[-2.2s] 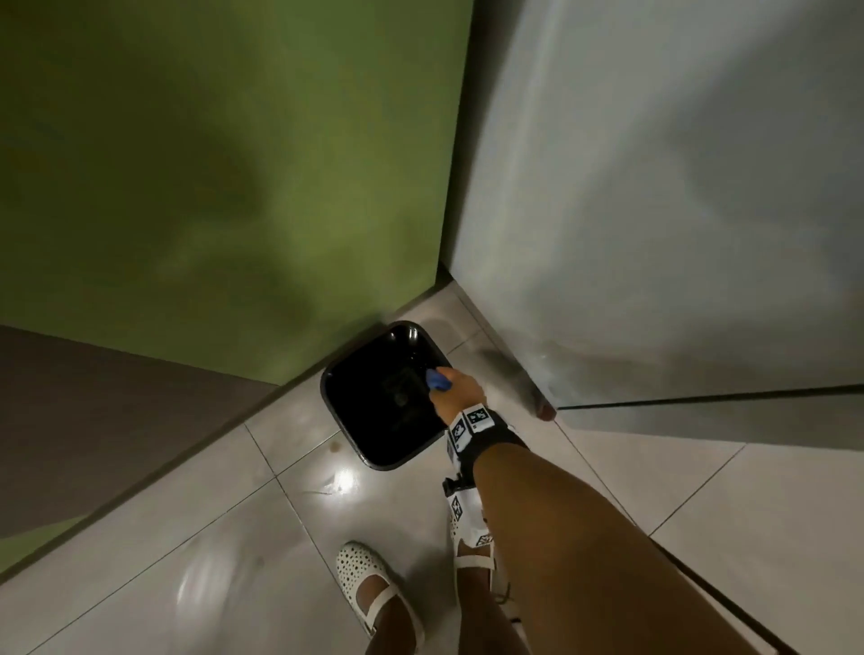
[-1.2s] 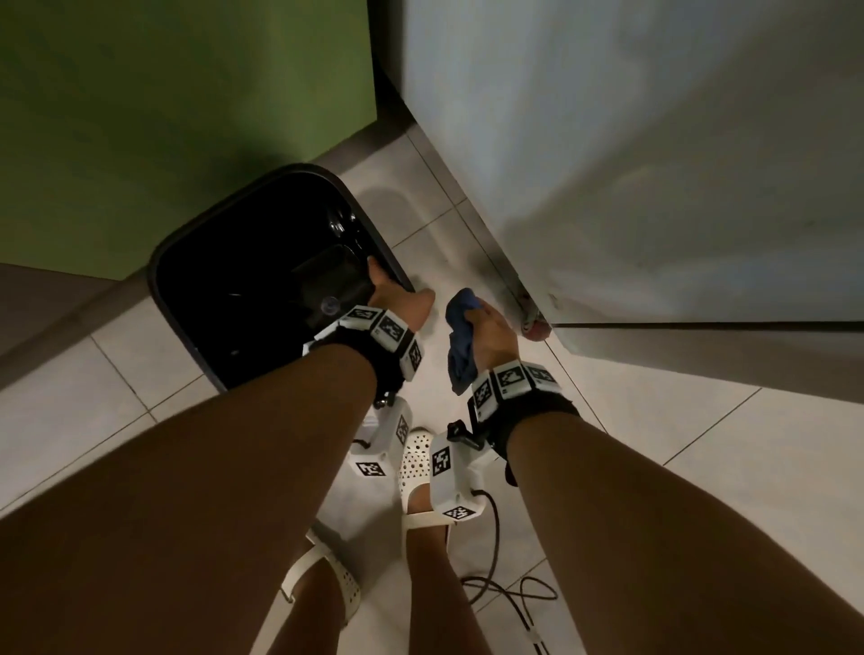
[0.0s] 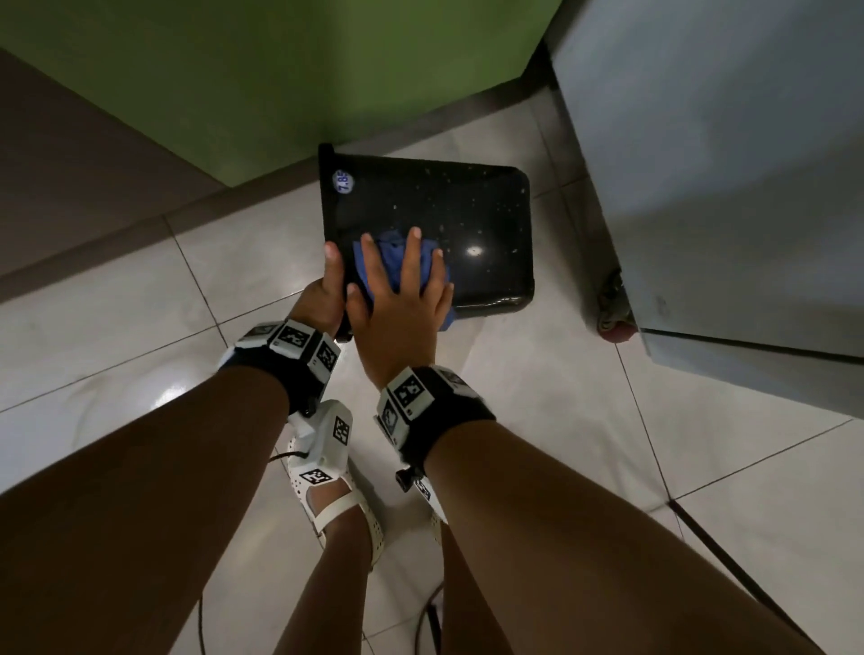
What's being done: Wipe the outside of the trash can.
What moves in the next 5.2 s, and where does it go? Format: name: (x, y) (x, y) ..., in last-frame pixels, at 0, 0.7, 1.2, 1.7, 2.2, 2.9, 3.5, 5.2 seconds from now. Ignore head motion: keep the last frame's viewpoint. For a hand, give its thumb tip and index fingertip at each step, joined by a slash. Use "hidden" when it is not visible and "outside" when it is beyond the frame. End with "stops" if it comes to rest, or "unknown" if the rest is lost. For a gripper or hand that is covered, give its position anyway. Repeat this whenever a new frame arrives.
black plastic trash can: (427, 235) (429, 230) (424, 241) (412, 236) (408, 234) (413, 239) (404, 235) hidden
blue cleaning cloth: (398, 266) (401, 253) (482, 219) (374, 261) (496, 175) (363, 182) (423, 211) hidden
left hand: (333, 230)/(378, 293) (340, 225)/(366, 281) (335, 239)/(365, 287) (322, 245)/(354, 284) (316, 245)/(349, 284) (315, 248)/(339, 287) (309, 248)/(337, 286) unknown
right hand: (352, 281)/(368, 234) (361, 297)/(360, 239) (451, 233)/(467, 187) (346, 301)/(350, 270) (479, 184)/(501, 152) (333, 200)/(331, 153) (399, 243)/(401, 196) unknown

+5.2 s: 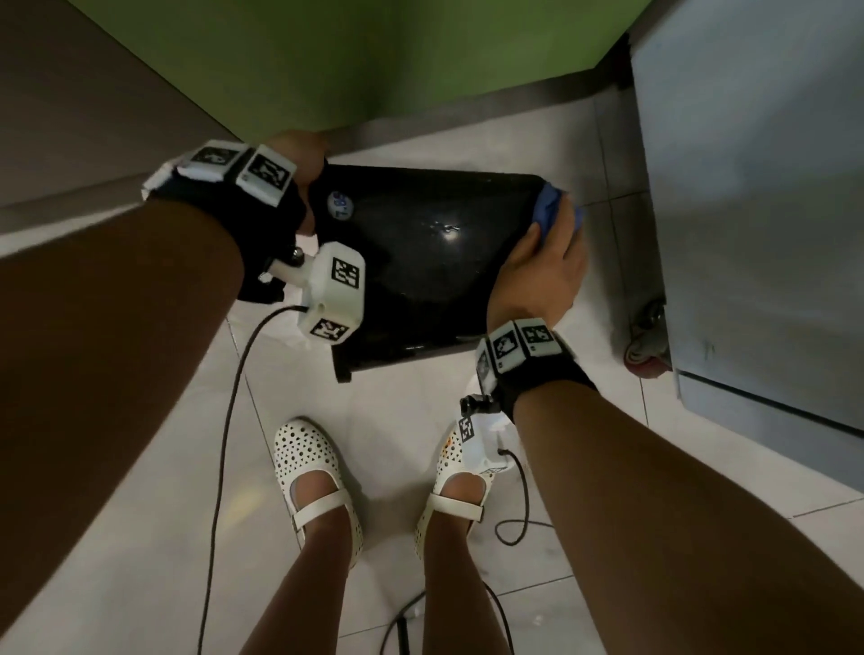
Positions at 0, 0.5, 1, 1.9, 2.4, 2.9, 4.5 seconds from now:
black plastic trash can: hidden (467, 257) (453, 244) (440, 254) (440, 244) (438, 246) (429, 240)
blue cleaning cloth: hidden (426, 230) (466, 240) (397, 256) (386, 226) (526, 191) (385, 229)

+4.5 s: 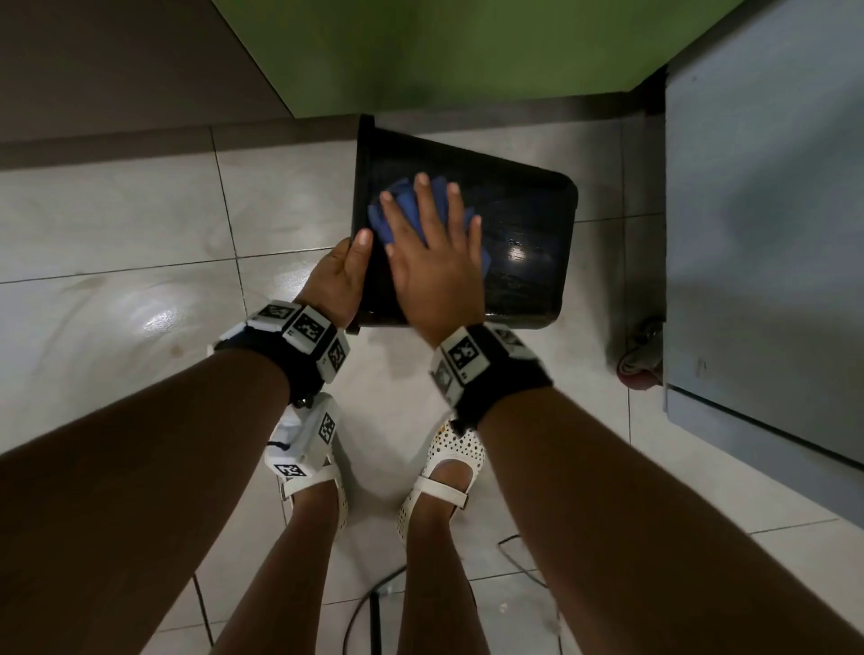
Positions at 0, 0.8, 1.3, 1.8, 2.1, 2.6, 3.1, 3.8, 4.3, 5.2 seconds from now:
black plastic trash can: (463, 232) (463, 264) (463, 283) (484, 210) (470, 207) (462, 211) (464, 212) (459, 209) (455, 209) (452, 212)
blue cleaning cloth: (423, 216) (510, 240) (564, 254) (447, 227) (502, 234) (559, 220) (426, 165) (518, 188) (531, 189) (560, 197)

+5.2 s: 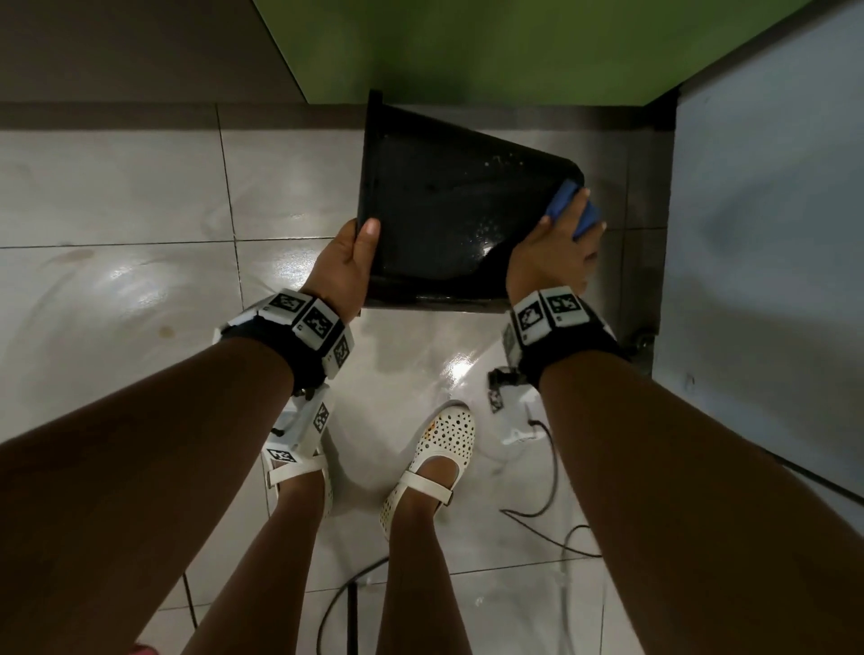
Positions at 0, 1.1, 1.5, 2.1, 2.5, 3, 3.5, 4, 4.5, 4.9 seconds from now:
black plastic trash can: (466, 216) (463, 214) (470, 228) (482, 251) (473, 217) (463, 227) (460, 210) stops
blue cleaning cloth: (572, 209) (560, 185) (542, 200) (509, 227) (485, 215) (546, 232) (547, 229) (449, 252) (479, 155) (556, 187)
left hand: (372, 214)/(385, 228) (376, 190)/(389, 210) unknown
right hand: (544, 214)/(585, 189) (530, 178)/(562, 154) unknown

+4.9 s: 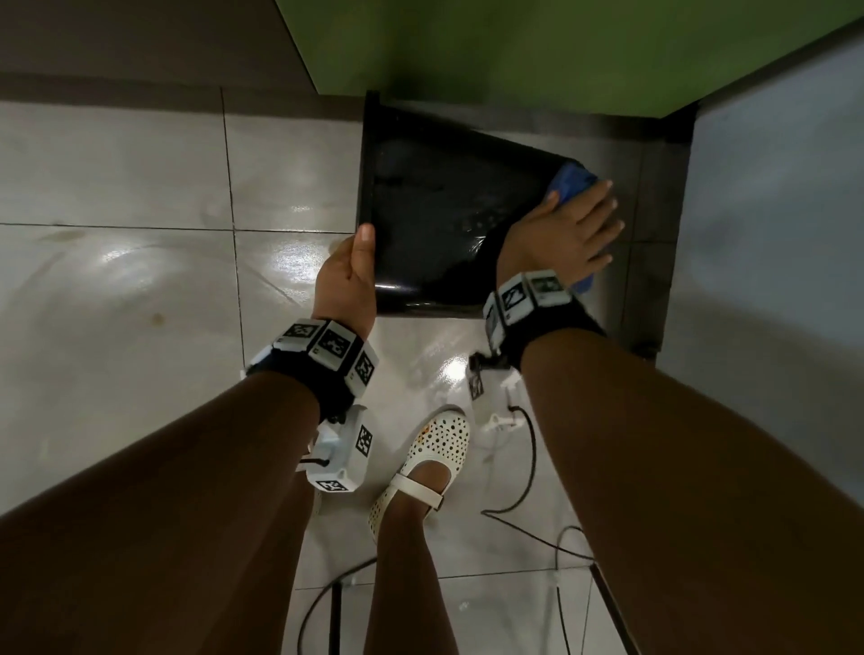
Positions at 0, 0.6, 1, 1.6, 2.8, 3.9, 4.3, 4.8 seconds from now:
black plastic trash can: (470, 219) (471, 222) (472, 213) (469, 213) (478, 238) (464, 200) stops
blue cleaning cloth: (574, 197) (469, 242) (432, 130) (498, 189) (527, 290) (420, 278) (574, 231) (428, 222)
left hand: (359, 220)/(385, 239) (360, 164)/(375, 188) (358, 165)/(367, 193) (357, 164)/(364, 195) (397, 137)/(406, 159) (367, 183)/(369, 174) (366, 180)/(359, 153) (357, 178)/(362, 160)
right hand: (559, 189)/(610, 180) (432, 255)/(455, 214) (392, 111)/(409, 77) (458, 202)/(483, 157) (500, 292)/(541, 276) (367, 290)/(412, 254) (569, 236)/(605, 222) (381, 234)/(395, 193)

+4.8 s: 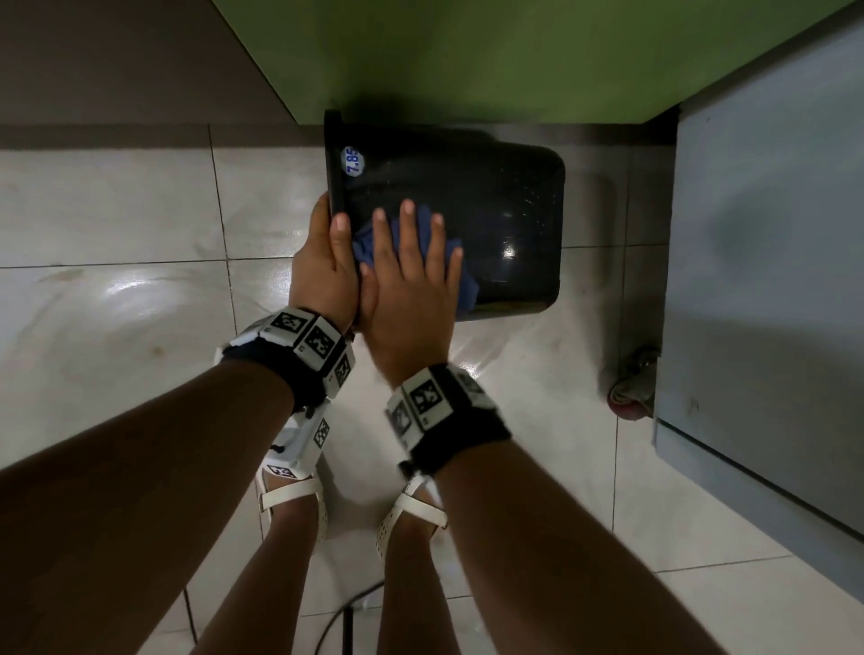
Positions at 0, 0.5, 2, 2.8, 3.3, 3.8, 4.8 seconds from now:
black plastic trash can: (448, 221) (443, 221) (450, 225) (435, 237) (434, 239) (452, 249) (450, 248)
blue cleaning cloth: (412, 246) (543, 139) (507, 197) (569, 232) (586, 296) (562, 328) (403, 152)
left hand: (338, 209)/(343, 189) (338, 209)/(342, 222) (346, 212)/(350, 233) (314, 200)/(325, 233) (288, 216)/(317, 255) (344, 222)/(359, 248) (349, 194)/(349, 171)
right hand: (365, 261)/(378, 219) (543, 145)/(559, 133) (460, 212)/(480, 162) (574, 228)/(549, 240) (606, 250)/(579, 277) (574, 254)/(518, 265) (354, 165)/(380, 106)

